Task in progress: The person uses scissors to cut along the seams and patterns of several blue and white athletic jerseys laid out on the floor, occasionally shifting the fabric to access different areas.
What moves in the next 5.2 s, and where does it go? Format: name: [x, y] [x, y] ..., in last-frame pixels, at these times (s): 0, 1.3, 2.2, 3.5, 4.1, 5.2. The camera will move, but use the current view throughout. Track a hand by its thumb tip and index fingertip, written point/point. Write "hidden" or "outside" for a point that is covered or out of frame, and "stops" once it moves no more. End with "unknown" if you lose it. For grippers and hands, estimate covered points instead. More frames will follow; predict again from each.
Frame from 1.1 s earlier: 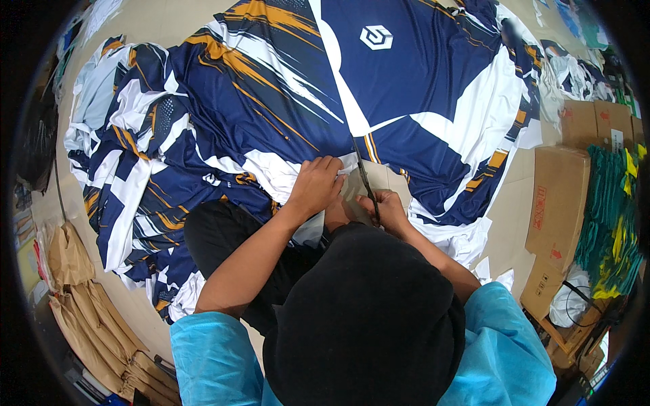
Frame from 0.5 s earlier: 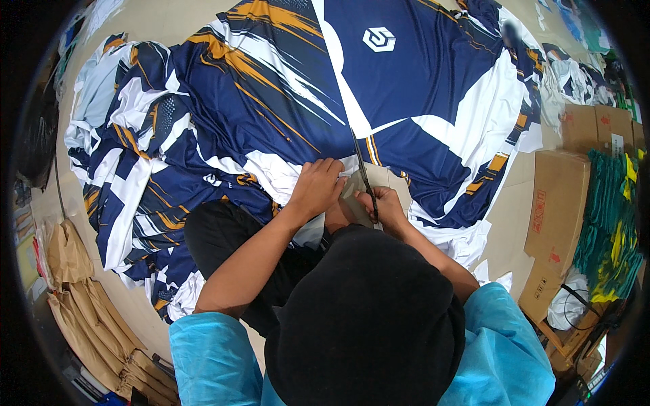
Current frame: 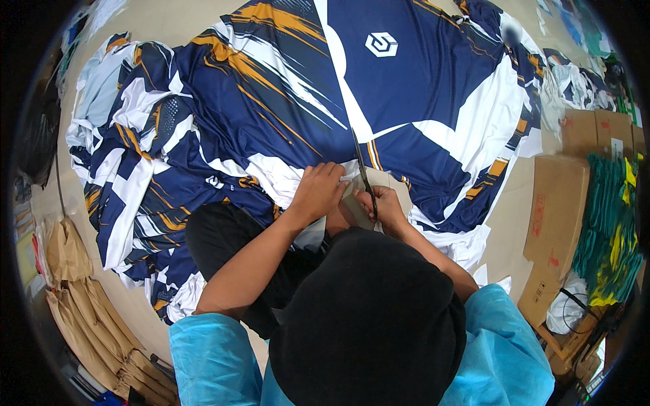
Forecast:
black-handled scissors: [365, 177] [363, 170] [363, 164] [362, 162] [361, 159] [360, 150]
right hand: [355, 191]/[363, 204] [352, 179]/[360, 190] [352, 178]/[361, 191] [352, 176]/[362, 189] [350, 171]/[363, 184] [349, 162]/[363, 175]

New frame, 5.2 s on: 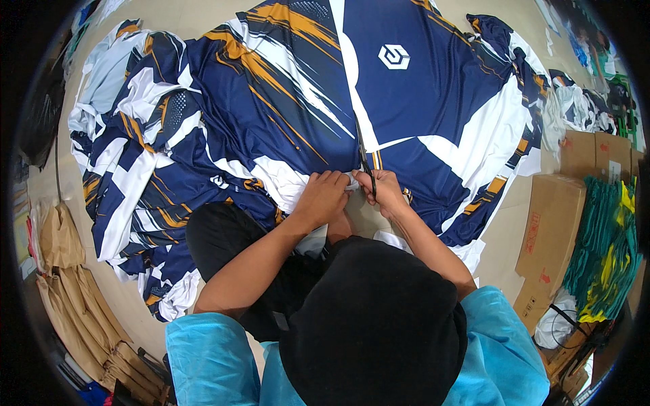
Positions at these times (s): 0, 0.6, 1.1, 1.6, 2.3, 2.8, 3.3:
black-handled scissors: [365, 160] [364, 155] [363, 148] [362, 141] [361, 135] [360, 127] [359, 126]
right hand: [353, 171]/[366, 185] [353, 165]/[367, 178] [351, 158]/[365, 172] [350, 151]/[360, 164] [349, 144]/[360, 157] [349, 137]/[359, 150] [347, 136]/[358, 149]

